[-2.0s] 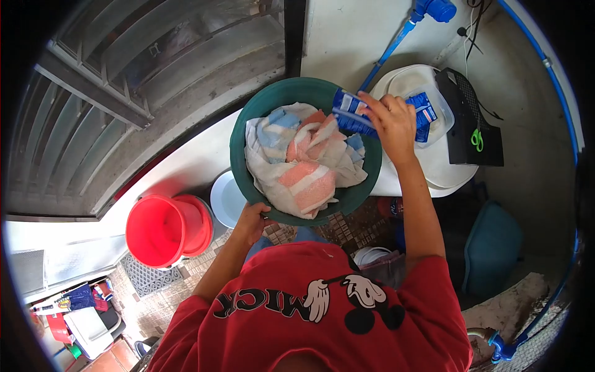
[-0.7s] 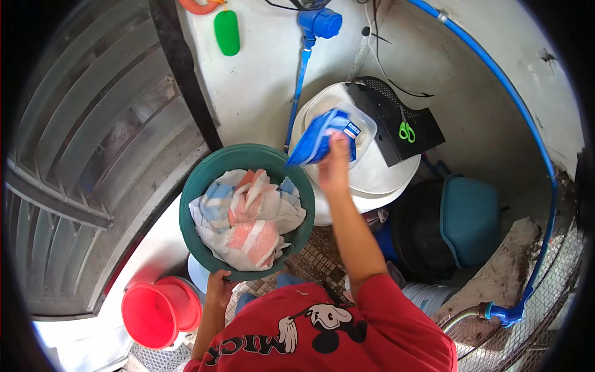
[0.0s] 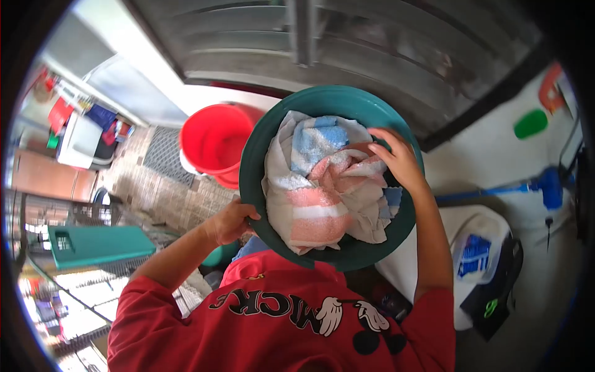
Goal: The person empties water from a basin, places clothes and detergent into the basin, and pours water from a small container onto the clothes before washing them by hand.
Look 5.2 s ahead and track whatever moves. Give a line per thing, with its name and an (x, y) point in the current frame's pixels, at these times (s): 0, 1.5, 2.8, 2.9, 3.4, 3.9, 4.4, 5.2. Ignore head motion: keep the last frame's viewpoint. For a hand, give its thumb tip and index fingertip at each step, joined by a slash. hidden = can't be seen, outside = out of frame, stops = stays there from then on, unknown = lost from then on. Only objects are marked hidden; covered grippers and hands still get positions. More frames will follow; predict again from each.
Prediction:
teal plastic basin: (332, 177) (273, 136) (165, 180) (169, 177) (140, 167) (119, 145) (104, 135) (84, 156)
white, pink and blue towels: (325, 181) (268, 144) (174, 197) (178, 193) (126, 176) (117, 154) (107, 140) (84, 160)
left hand: (257, 212)/(269, 202) (240, 225)/(247, 211) (184, 240)/(182, 234) (182, 238)/(180, 232) (147, 216)/(147, 212) (118, 177)/(120, 174) (100, 160)/(101, 159) (81, 168)/(83, 167)
right hand: (376, 143)/(373, 132) (234, 119)/(213, 121) (155, 188)/(140, 173) (162, 187)/(147, 175) (110, 173)/(97, 162) (107, 161)/(104, 160) (97, 154)/(94, 157) (81, 122)/(80, 124)

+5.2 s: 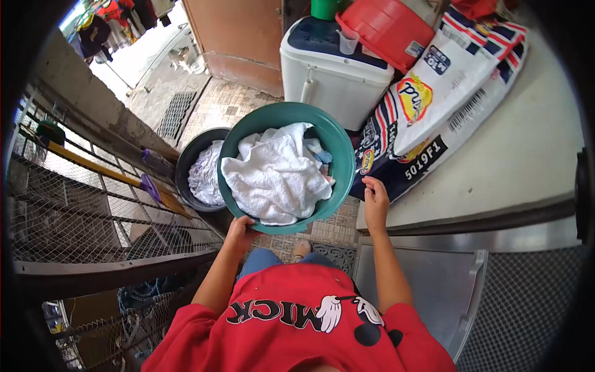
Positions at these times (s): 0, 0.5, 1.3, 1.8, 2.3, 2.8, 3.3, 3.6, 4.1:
teal plastic basin: (286, 167) (208, 147) (245, 166) (258, 226) (260, 233) (250, 223) hidden hidden hidden
white, pink and blue towels: (276, 173) (203, 152) (245, 173) (261, 229) (264, 234) (251, 222) hidden hidden hidden
left hand: (252, 220)/(255, 214) (198, 185)/(201, 183) (251, 199)/(252, 200) (281, 238)/(283, 240) (280, 239)/(283, 239) (266, 235)/(262, 239) (234, 131)/(230, 127) (260, 46)/(261, 40) outside
right hand: (367, 188)/(364, 181) (307, 151)/(304, 151) (281, 127)/(283, 129) (303, 165)/(302, 165) (316, 164)/(315, 164) (298, 155)/(296, 155) (299, 52)/(293, 46) (314, 24)/(311, 19) (319, 14)/(321, 9)

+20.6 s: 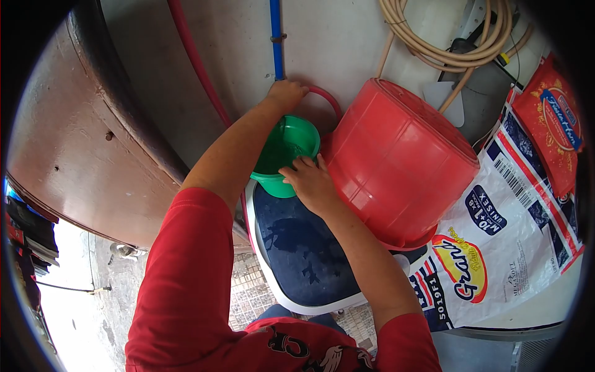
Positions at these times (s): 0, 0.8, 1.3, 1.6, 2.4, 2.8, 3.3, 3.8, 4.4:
small green plastic dipper: hidden hidden (282, 156) (279, 157) (275, 159) (280, 174) (268, 222) (275, 371) outside

